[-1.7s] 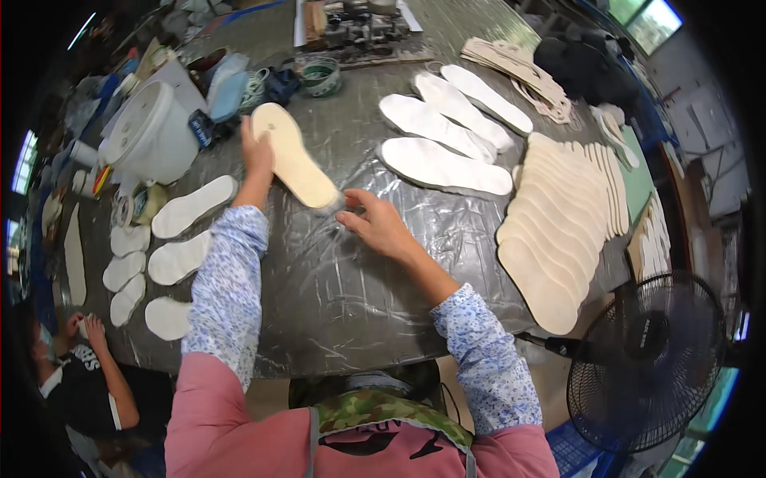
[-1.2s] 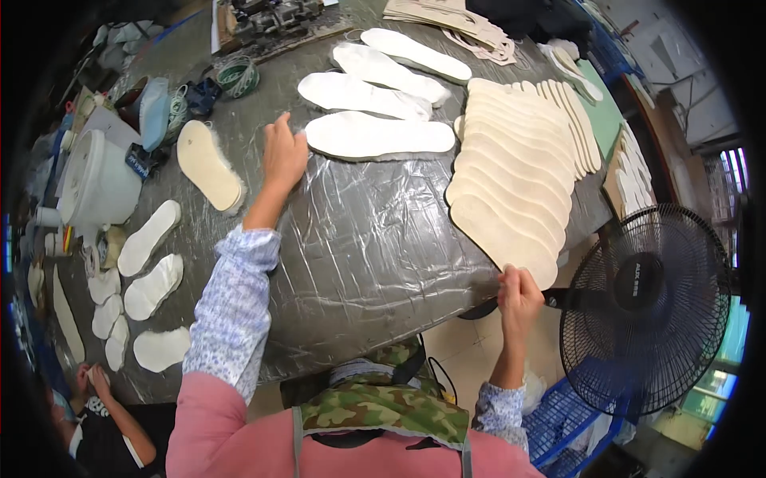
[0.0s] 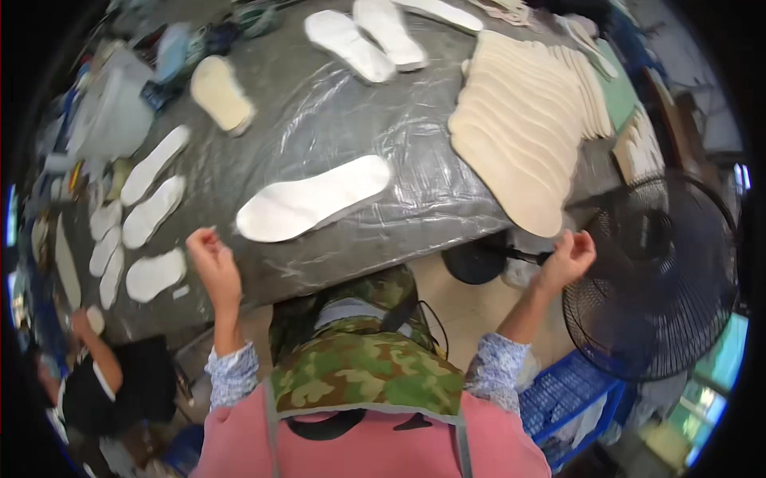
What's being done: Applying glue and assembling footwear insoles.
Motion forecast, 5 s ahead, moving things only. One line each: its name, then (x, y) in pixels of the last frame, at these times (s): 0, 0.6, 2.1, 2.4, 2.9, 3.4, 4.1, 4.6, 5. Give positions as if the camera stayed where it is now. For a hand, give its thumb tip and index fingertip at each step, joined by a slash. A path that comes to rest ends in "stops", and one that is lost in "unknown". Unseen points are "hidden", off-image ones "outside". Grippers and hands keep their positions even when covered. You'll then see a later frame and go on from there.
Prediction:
flat beige insole: (500, 179) (491, 166) (312, 227) (309, 218) (308, 216) (308, 213) (311, 220) (319, 223) (319, 222)
left hand: (221, 248)/(212, 231) (519, 215)/(526, 201) (232, 241)/(233, 228) (234, 239)/(234, 219) (229, 248)/(230, 226) (228, 243)/(228, 225) (238, 246)/(237, 222) (242, 243)/(238, 221) (245, 240)/(247, 222)
right hand: (570, 233)/(579, 233) (531, 219)/(543, 213) (389, 198)/(393, 186) (389, 176)/(394, 163) (393, 189)/(402, 178) (391, 189)/(404, 176) (402, 190)/(408, 176) (404, 183)/(413, 174) (404, 182)/(412, 174)

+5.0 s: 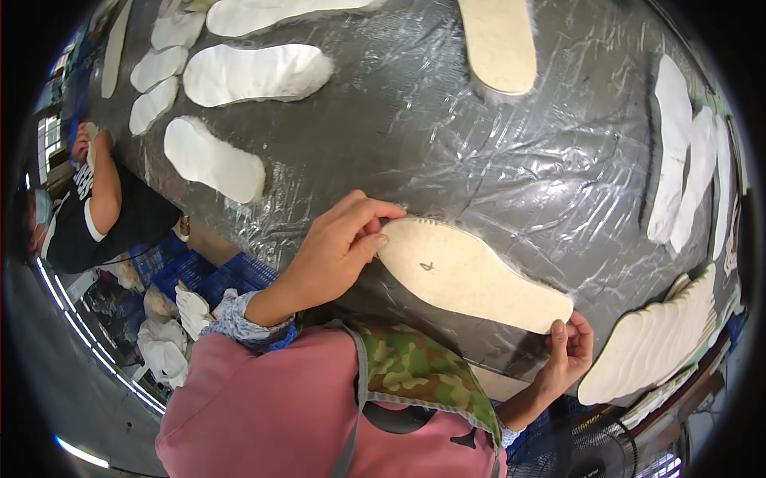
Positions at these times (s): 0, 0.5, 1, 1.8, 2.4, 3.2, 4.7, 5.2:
flat beige insole: (469, 276) (472, 276) (463, 274) (453, 277) (462, 274) (482, 268) (499, 321) (478, 290)
left hand: (377, 238)/(396, 215) (377, 235)/(394, 215) (383, 239)/(391, 193) (408, 225)/(414, 186) (404, 218)/(406, 191) (387, 213)/(391, 185) (400, 262)/(419, 248) (377, 221)/(392, 185)
right hand: (559, 321)/(569, 313) (557, 318)/(568, 312) (434, 306)/(477, 244) (431, 295)/(483, 225) (435, 282)/(455, 226) (439, 272)/(459, 219) (541, 359)/(561, 344) (530, 337)/(549, 317)

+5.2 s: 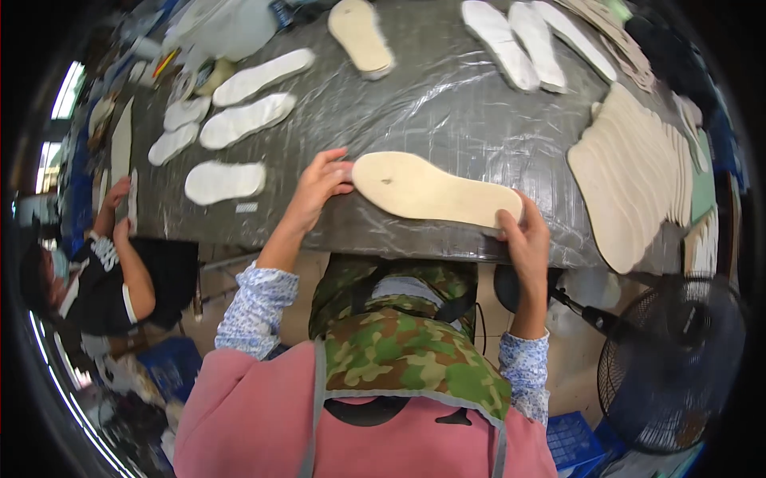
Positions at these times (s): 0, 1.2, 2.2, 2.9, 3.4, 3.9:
white fleece insole: hidden hidden (395, 166) (402, 177) (409, 172) (402, 153)
flat beige insole: (433, 191) (440, 144) hidden (403, 197) (410, 192) (404, 175)
left hand: (340, 168)/(346, 152) (350, 116)/(346, 100) (314, 158)/(325, 142) (321, 189)/(329, 176) (325, 199)/(333, 181) (318, 187)/(328, 185)
right hand: (503, 211)/(510, 193) (533, 198)/(500, 200) (460, 216)/(451, 206) (458, 186)/(479, 149) (479, 182)/(478, 157) (477, 150)/(470, 157)

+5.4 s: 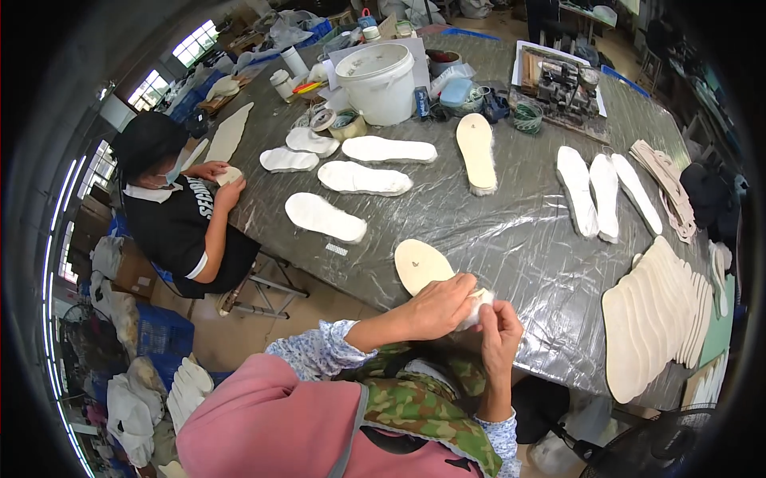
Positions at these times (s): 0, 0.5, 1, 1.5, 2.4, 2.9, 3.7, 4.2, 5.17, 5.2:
white fleece insole: (475, 310) (480, 314) (475, 300) (482, 288) (524, 285) (544, 284) stops
flat beige insole: (429, 270) (431, 273) (433, 267) (438, 261) (479, 292) (473, 300) (488, 291) (504, 288) (504, 302) (505, 302)
left hand: (472, 300)/(462, 295) (475, 304)/(466, 300) (410, 252)/(407, 259) (399, 233)/(404, 237) (439, 274)/(448, 251) (438, 274)/(442, 250) (461, 305)/(486, 268) (477, 291)/(497, 266) (499, 287)/(504, 283) (499, 288)/(504, 283)
right hand: (484, 308)/(482, 310) (480, 305)/(475, 303) (506, 316)/(503, 326) (528, 319)/(540, 322) (527, 325)/(535, 318) (522, 332)/(535, 322) (526, 325)/(534, 328) (533, 321)/(546, 315) (531, 328)/(548, 320) (532, 328)/(549, 321)

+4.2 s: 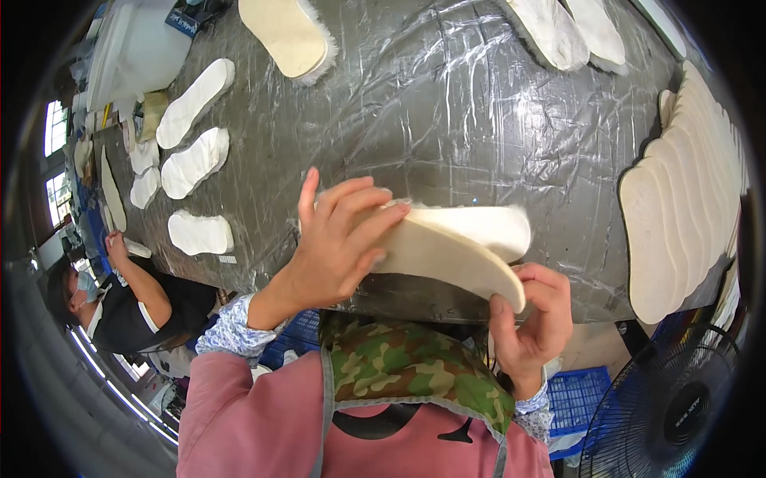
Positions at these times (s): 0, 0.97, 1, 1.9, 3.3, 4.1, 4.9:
white fleece insole: (469, 226) (469, 226) (469, 226) (469, 226) (542, 184) (550, 219) (471, 335)
flat beige insole: (425, 247) (441, 248) (442, 248) (466, 248) (481, 239) (481, 257) (423, 332)
left hand: (385, 260)/(399, 203) (423, 229)/(429, 215) (422, 230)/(429, 216) (451, 228)/(469, 204) (501, 205)/(531, 181) (498, 232)/(524, 187) (459, 321)/(493, 208)
right hand: (492, 293)/(512, 287) (501, 272)/(530, 244) (502, 272)/(530, 246) (521, 256)/(538, 244) (529, 231)/(545, 220) (501, 251)/(548, 207) (512, 286)/(488, 292)

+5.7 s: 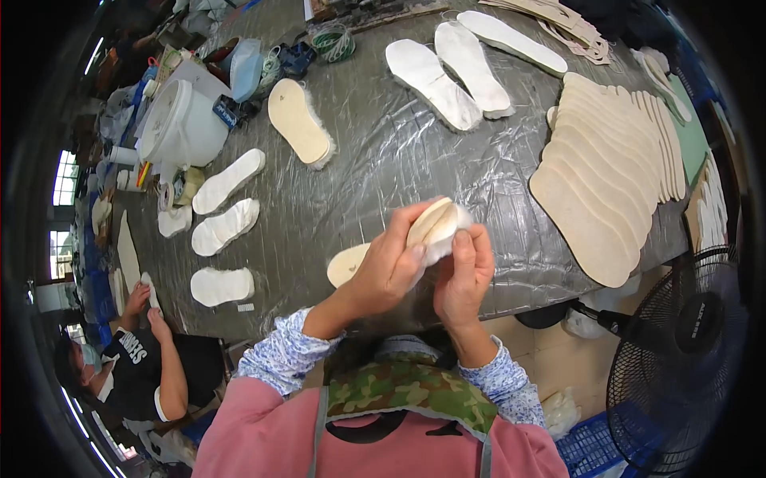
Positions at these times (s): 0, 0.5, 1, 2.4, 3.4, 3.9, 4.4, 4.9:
white fleece insole: (440, 243) (438, 267) (436, 280) (407, 306) (412, 305) (415, 301) (420, 301) (429, 295)
flat beige insole: (419, 232) (357, 266) (432, 243) (430, 289) (421, 284) (417, 281) (421, 281) (430, 274)
left hand: (416, 242)/(427, 201) (432, 245)/(451, 226) (423, 244)/(434, 232) (397, 319)/(406, 311) (419, 305)/(428, 294) (420, 303)/(426, 287) (420, 313)/(432, 301) (418, 305)/(430, 294)
right hand: (464, 234)/(453, 233) (475, 259)/(476, 236) (458, 288)/(450, 275) (471, 318)/(460, 299) (476, 296)/(480, 274) (476, 299)/(478, 272) (476, 293)/(483, 262) (480, 287)/(496, 260)

